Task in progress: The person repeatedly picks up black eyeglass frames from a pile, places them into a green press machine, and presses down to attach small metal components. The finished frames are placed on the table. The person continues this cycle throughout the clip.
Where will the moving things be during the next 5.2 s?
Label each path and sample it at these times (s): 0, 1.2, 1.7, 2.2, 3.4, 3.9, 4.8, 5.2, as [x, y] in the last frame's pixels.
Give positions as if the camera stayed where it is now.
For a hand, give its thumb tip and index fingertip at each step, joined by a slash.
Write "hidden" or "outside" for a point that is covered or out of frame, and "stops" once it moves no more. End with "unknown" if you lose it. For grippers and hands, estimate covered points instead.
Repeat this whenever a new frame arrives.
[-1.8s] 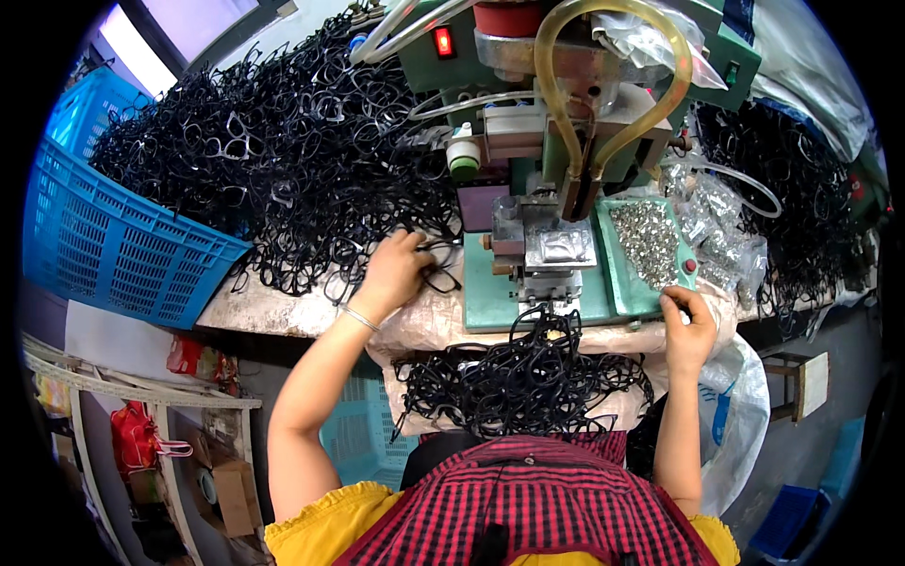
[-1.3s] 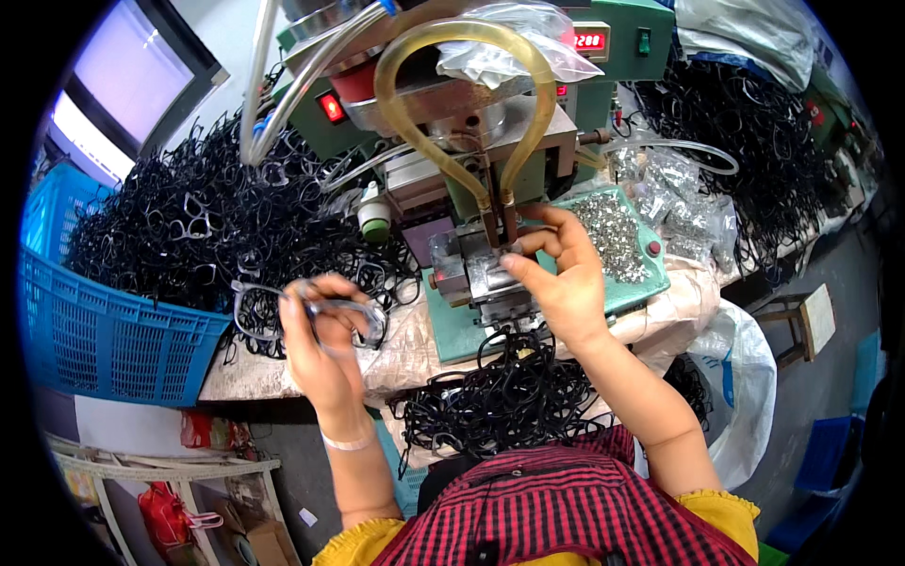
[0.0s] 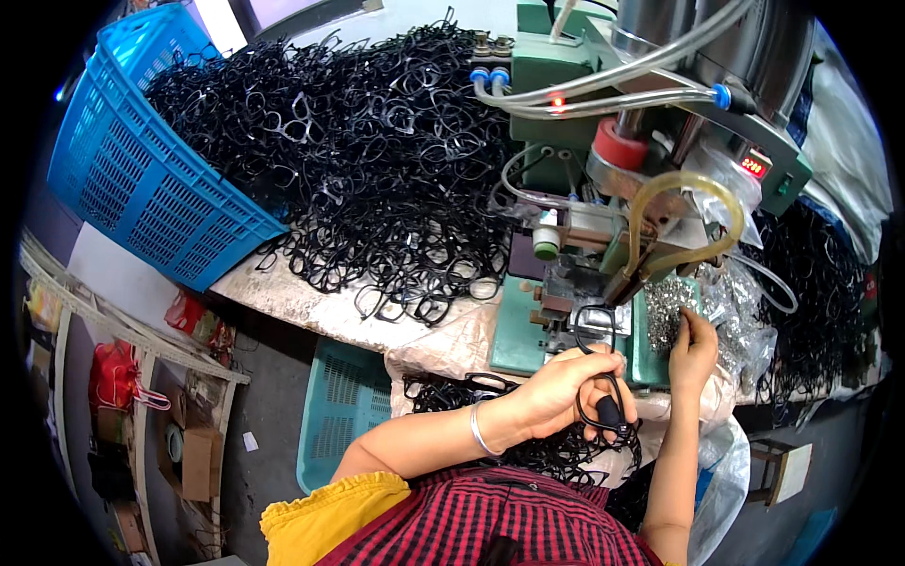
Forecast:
black eyeglass frame: [600, 371] [581, 374] [581, 374] hidden hidden hidden hidden hidden
black eyeglass frame: hidden [394, 214] [452, 297] [496, 331] [595, 368] [584, 371] [584, 371] hidden
black eyeglass frame: hidden hidden hidden hidden hidden hidden [462, 261] [528, 241]
left hand: [613, 350]/[621, 372] [402, 208]/[388, 177] [448, 270]/[479, 288] [520, 297]/[540, 291] [609, 352]/[618, 371] [350, 280]/[346, 262] [456, 254]/[461, 249] [507, 259]/[520, 238]
right hand: [685, 323]/[686, 312] [687, 389]/[690, 379] [619, 304]/[646, 267] [616, 304]/[620, 299] [668, 356]/[678, 346] [680, 318]/[680, 308] [635, 309]/[644, 292] [610, 300]/[634, 265]

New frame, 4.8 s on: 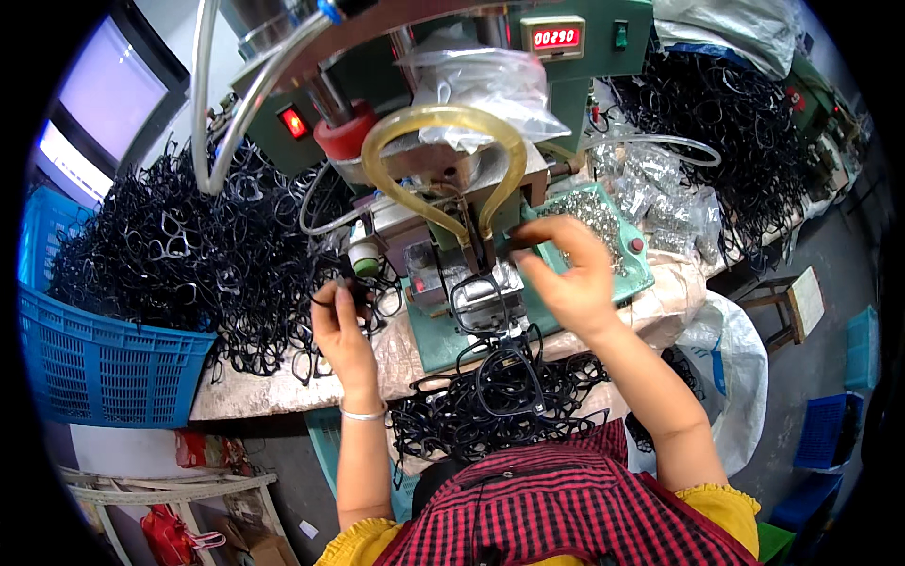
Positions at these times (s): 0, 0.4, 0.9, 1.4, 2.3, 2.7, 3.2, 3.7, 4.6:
black eyeglass frame: [346, 294] [327, 278] [492, 336] [493, 344] [493, 344] [493, 344] hidden hidden hidden
black eyeglass frame: hidden hidden hidden hidden hidden [261, 272] [518, 345] [537, 330] [518, 349]
left hand: [338, 291]/[342, 283] [318, 305]/[320, 278] [495, 360]/[499, 355] [314, 374]/[306, 365] [272, 315]/[270, 306] [255, 277]/[257, 271] [508, 321]/[531, 351] [500, 347]/[532, 374] [288, 343]/[291, 343]
right hand: [524, 258]/[523, 237] [485, 266]/[500, 215] [581, 251]/[585, 238] [615, 241]/[615, 237] [609, 286]/[609, 275] [496, 266]/[513, 222] [566, 247]/[570, 227] [593, 234]/[595, 228] [646, 295]/[648, 289]

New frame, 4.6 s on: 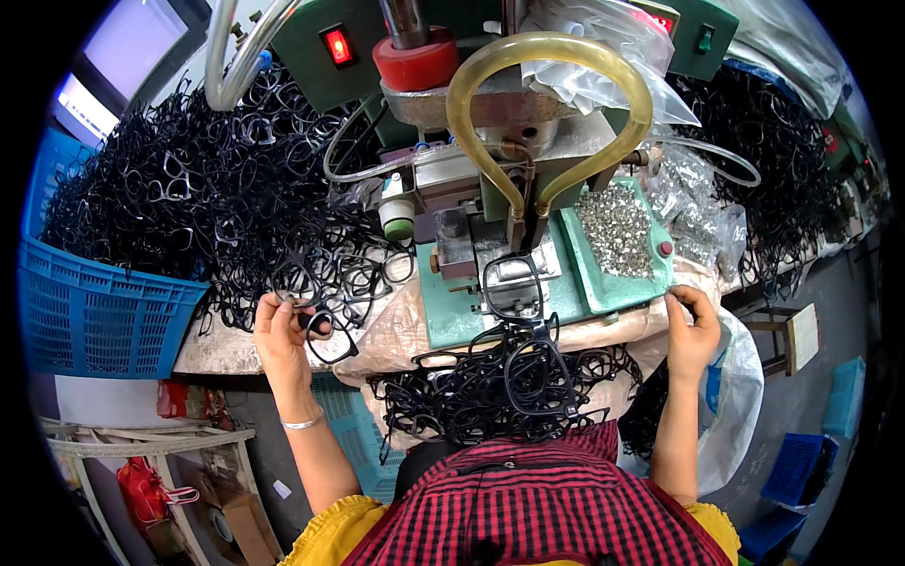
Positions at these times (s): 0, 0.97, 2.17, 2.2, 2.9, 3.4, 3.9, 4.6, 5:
black eyeglass frame: [314, 314] [501, 347] [516, 329] [516, 329] [516, 329] hidden hidden hidden hidden
black eyeglass frame: hidden hidden hidden hidden [329, 254] [517, 333] [530, 333] hidden hidden
left hand: [284, 299]/[287, 300] [500, 363]/[515, 353] [332, 239]/[325, 245] [328, 241]/[325, 246] [301, 238]/[309, 225] [512, 359]/[526, 353] [521, 358]/[534, 341] [324, 269]/[324, 251] [268, 252]/[279, 249]
right hand: [668, 300]/[671, 293] [562, 245]/[562, 211] [623, 237]/[622, 226] [628, 244]/[627, 233] [538, 237]/[556, 198] [576, 245]/[570, 215] [621, 237]/[625, 230] [597, 235]/[602, 223] [588, 267]/[592, 252]

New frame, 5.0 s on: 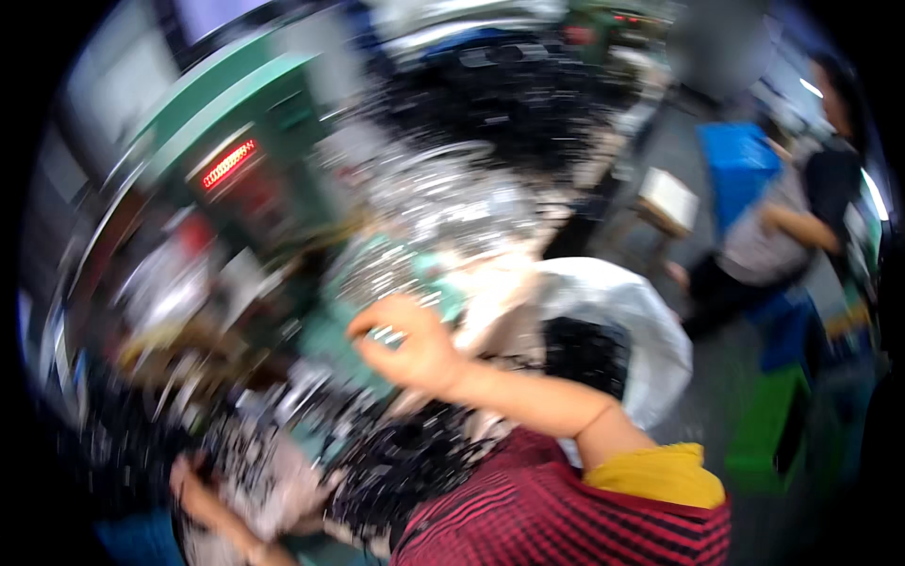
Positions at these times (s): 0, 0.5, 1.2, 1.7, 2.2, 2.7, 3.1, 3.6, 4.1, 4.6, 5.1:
black eyeglass frame: hidden [195, 468] [145, 449] [320, 434] [331, 436] [326, 437] [326, 437] [326, 437] hidden hidden hidden
black eyeglass frame: hidden hidden hidden hidden hidden hidden hidden hidden hidden [220, 443] [351, 416]
bunch of black eyeglass frames: [396, 467] [396, 467] [396, 467] [396, 467] [396, 467] [418, 448] [469, 424] [404, 444] stops
left hand: [183, 459]/[190, 453] [182, 459]/[200, 444] [136, 423]/[153, 401] [333, 400]/[358, 412] [326, 412]/[362, 419] [382, 532]/[369, 511] [467, 471]/[457, 445] [245, 491]/[239, 477] [168, 454]/[153, 441] [221, 445]/[220, 429] [353, 441]/[355, 422]
right hand: [363, 344]/[359, 331] [305, 355]/[299, 306] [300, 362]/[291, 301] [406, 300]/[407, 288] [388, 283]/[378, 280] [389, 281]/[381, 271] [398, 284]/[391, 273] [313, 351]/[304, 308] [318, 383]/[302, 319] [417, 302]/[420, 289] [399, 259]/[401, 256]

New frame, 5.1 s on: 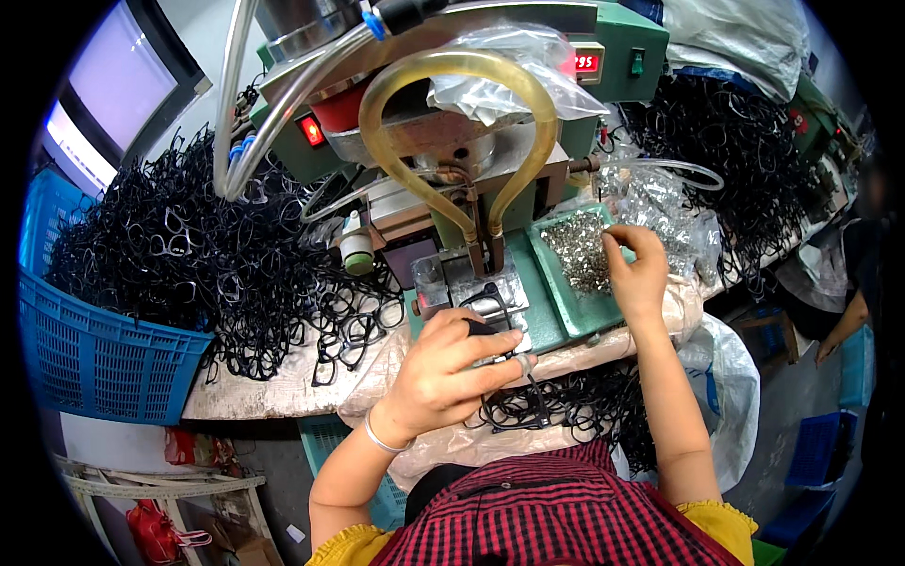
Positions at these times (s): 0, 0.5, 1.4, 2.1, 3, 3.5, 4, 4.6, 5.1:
black eyeglass frame: hidden [329, 353] [335, 345] [322, 353] [502, 355] [502, 355] [502, 355] hidden hidden
black eyeglass frame: hidden hidden hidden hidden hidden hidden [348, 323] [410, 391] [510, 355]
left hand: [505, 379]/[526, 364] [459, 395]/[465, 384] [358, 337]/[353, 331] [273, 413]/[280, 370] [439, 403]/[434, 393] [308, 295]/[308, 309] [340, 296]/[345, 296] [448, 396]/[443, 390] [510, 377]/[511, 362]
right hand: [611, 238]/[612, 236] [571, 254]/[572, 250] [637, 308]/[637, 299] [499, 284]/[513, 235] [600, 250]/[604, 243] [609, 277]/[609, 267] [519, 272]/[524, 246] [515, 297]/[517, 244] [582, 251]/[585, 242]

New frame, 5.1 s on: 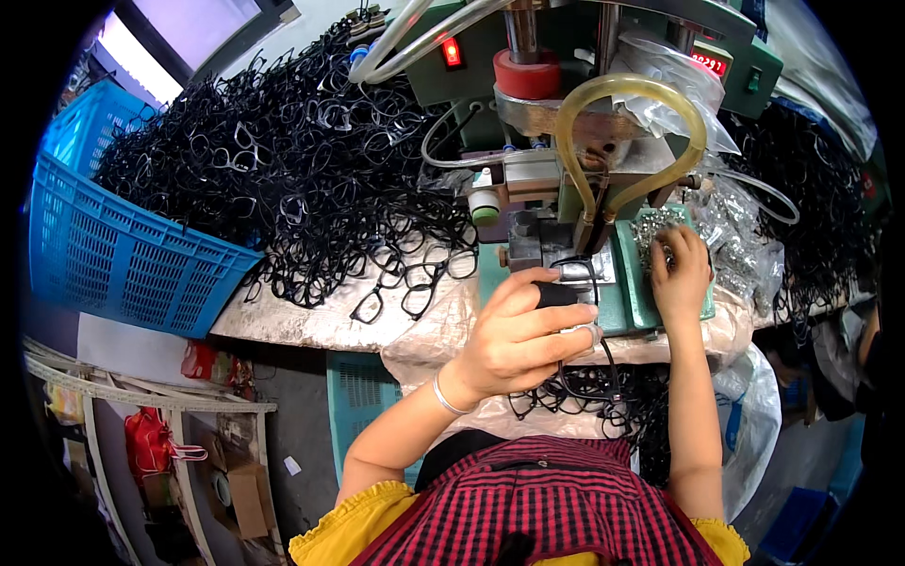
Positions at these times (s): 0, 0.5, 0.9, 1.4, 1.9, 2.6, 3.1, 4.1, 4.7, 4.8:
black eyeglass frame: hidden hidden hidden [407, 261] [481, 342] [492, 195] [431, 268] [583, 336] [592, 330] [592, 330]
bunch of black eyeglass frames: [594, 396] [594, 396] [594, 396] [594, 396] [594, 396] [594, 396] [594, 396] [594, 396] [576, 388] [584, 391]
left hand: [580, 352]/[587, 336] [367, 256]/[372, 244] [375, 249]/[378, 238] [390, 232]/[400, 243] [489, 356]/[493, 339] [509, 220]/[508, 192] [414, 283]/[424, 262] [577, 356]/[587, 339] [478, 343]/[482, 317] [422, 338]/[417, 319]
right hand: [658, 246]/[663, 238] [665, 251]/[665, 242] [705, 310]/[706, 301] [599, 248]/[619, 215] [582, 261]/[613, 206] [697, 251]/[689, 247] [613, 245]/[613, 234] [712, 244]/[723, 219] [540, 418]/[537, 412] [599, 442]/[598, 439]

